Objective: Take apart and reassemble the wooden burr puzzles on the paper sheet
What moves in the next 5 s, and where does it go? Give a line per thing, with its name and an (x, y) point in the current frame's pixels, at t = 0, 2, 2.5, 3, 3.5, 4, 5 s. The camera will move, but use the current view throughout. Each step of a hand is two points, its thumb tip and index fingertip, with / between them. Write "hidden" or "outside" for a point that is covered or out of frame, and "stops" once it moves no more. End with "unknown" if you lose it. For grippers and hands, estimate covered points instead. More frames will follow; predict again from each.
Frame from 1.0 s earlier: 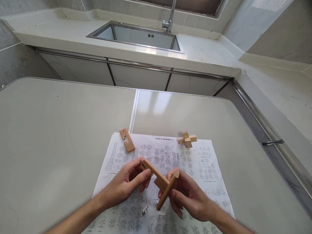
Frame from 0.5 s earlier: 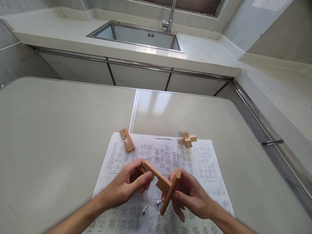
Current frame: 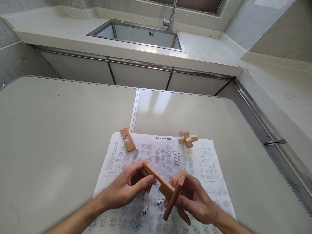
flat notched wooden piece marked 3: (160, 180) (155, 195) (155, 195) (155, 191) (155, 189) (152, 176) (149, 180)
flat slotted wooden piece marked 2: (174, 198) hidden hidden (170, 215) (172, 212) (177, 222) (169, 183)
left hand: (156, 177)/(152, 183) (152, 188)/(144, 193) (151, 187)/(144, 192) (150, 184)/(145, 189) (149, 181)/(144, 186) (145, 171)/(140, 176) (149, 168)/(144, 175)

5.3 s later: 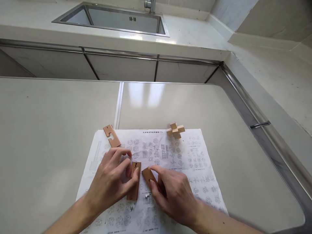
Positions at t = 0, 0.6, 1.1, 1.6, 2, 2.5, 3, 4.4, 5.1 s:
flat notched wooden piece marked 3: (134, 181) (134, 185) (124, 179) (115, 175) (102, 177) (87, 163) (89, 159) (91, 159) (84, 157)
flat slotted wooden piece marked 2: (151, 180) (144, 183) (134, 174) (125, 169) (112, 172) (96, 159) (100, 150) (102, 148) (102, 148)
left hand: (134, 168)/(127, 177) (147, 201)/(152, 168) (139, 186)/(144, 160) (130, 179)/(136, 159) (118, 180)/(123, 163) (105, 167)/(100, 147) (107, 153)/(98, 135) (94, 136)/(91, 127) (111, 161)/(113, 165)
right hand: (154, 180)/(149, 170) (154, 182)/(146, 176) (153, 184)/(146, 178) (154, 183)/(146, 179) (154, 183)/(146, 178) (154, 182)/(147, 179) (154, 182)/(146, 179) (172, 158)/(170, 157) (171, 159)/(169, 157)

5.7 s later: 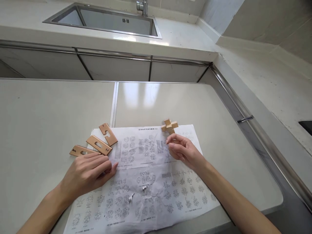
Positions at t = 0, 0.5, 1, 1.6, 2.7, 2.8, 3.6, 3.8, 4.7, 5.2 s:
notched square wooden burr stick: (170, 127) (170, 127) (170, 127) (170, 127) (170, 131) (168, 134) (159, 145) (158, 145) (160, 148) (161, 149)
notched square wooden burr stick: (169, 125) (169, 125) (169, 125) (169, 125) (169, 132) (167, 135) (155, 145) (154, 144) (152, 148) (152, 148)
narrow-waisted square wooden burr stick: (170, 128) (170, 128) (170, 128) (170, 128) (170, 132) (167, 135) (157, 145) (156, 144) (154, 145) (155, 146)
left hand: (116, 163)/(105, 174) (116, 163)/(106, 173) (116, 163)/(105, 174) (115, 163)/(105, 174) (116, 159)/(103, 175) (127, 158)/(120, 167) (160, 149)/(158, 138) (160, 154)/(157, 137) (160, 148)/(156, 138) (158, 146)/(157, 138)
right hand: (169, 144)/(167, 145) (185, 128)/(184, 128) (192, 123)/(189, 123) (169, 140)/(168, 121) (175, 135)/(173, 130) (174, 138)/(172, 132) (164, 151)/(165, 143) (163, 150)/(163, 145) (162, 152)/(161, 149) (163, 153)/(162, 150)

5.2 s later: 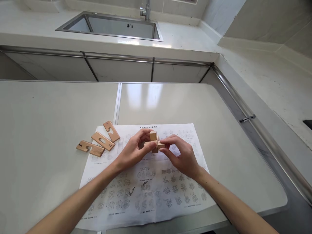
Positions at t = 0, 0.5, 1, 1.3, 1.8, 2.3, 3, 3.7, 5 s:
notched square wooden burr stick: (151, 144) (150, 144) (142, 170) (142, 170) (142, 170) (143, 158) (144, 159) stops
narrow-waisted square wooden burr stick: (154, 142) (153, 141) (144, 176) (144, 176) (144, 170) (145, 159) (147, 161) (149, 161) (152, 159)
left hand: (156, 141)/(156, 135) (160, 148)/(156, 135) (160, 146)/(161, 140) (160, 144)/(159, 139) (150, 176)/(153, 153) (145, 161)/(145, 148) (143, 162)/(147, 153) (145, 164)/(149, 154) (149, 165)/(148, 152)
right hand: (162, 149)/(161, 145) (159, 150)/(163, 139) (161, 147)/(159, 147) (163, 141)/(166, 147) (159, 148)/(161, 147) (162, 145)/(159, 140) (155, 159)/(153, 158) (150, 169)/(149, 162) (154, 164)/(153, 159)

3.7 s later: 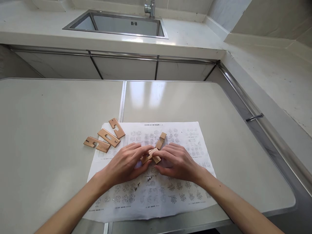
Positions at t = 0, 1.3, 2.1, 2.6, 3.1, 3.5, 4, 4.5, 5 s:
notched square wooden burr stick: (150, 155) (151, 156) (151, 155) (150, 156) (149, 157) (145, 159) (145, 156) stops
narrow-waisted square wooden burr stick: (155, 157) (157, 155) (154, 157) (154, 162) (153, 165) (151, 169) (150, 170) (149, 171) (147, 173)
left hand: (150, 160)/(154, 150) (154, 161)/(153, 148) (151, 158)/(152, 148) (151, 158)/(152, 154) (151, 157)/(151, 156) (150, 155)/(151, 153) (152, 152)/(151, 148) (160, 153)/(152, 157) (154, 140)/(142, 150)
right hand: (155, 164)/(154, 157) (159, 160)/(158, 155) (158, 162)/(158, 159) (154, 165)/(155, 162) (154, 166)/(153, 165) (153, 167)/(156, 172) (153, 168)/(156, 173) (152, 171)/(153, 178) (155, 177)/(154, 184)

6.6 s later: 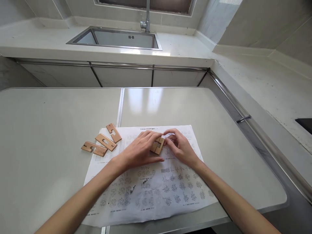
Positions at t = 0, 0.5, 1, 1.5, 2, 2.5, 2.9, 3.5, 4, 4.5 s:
flat slotted wooden piece marked 2: (106, 142) (101, 140) (99, 145) (98, 149) stops
flat notched wooden piece marked 1: (114, 133) (111, 130) (106, 132) (103, 135) stops
notched square wooden burr stick: (156, 144) (133, 138) (118, 136) stops
notched square wooden burr stick: (152, 144) (129, 140) (113, 138) (112, 141) stops
narrow-waisted square wooden burr stick: (160, 146) (137, 137) (123, 134) stops
left hand: (163, 161)/(166, 138) (144, 145)/(139, 131) (122, 139)/(117, 124) (82, 130)/(84, 127) (77, 131)/(86, 128) (78, 131)/(86, 128) (78, 131)/(86, 128) (79, 131)/(87, 130) stops
right hand: (166, 139)/(164, 135) (164, 141)/(162, 138) (164, 141)/(161, 140) (164, 142)/(161, 142) (163, 142)/(159, 144) stops

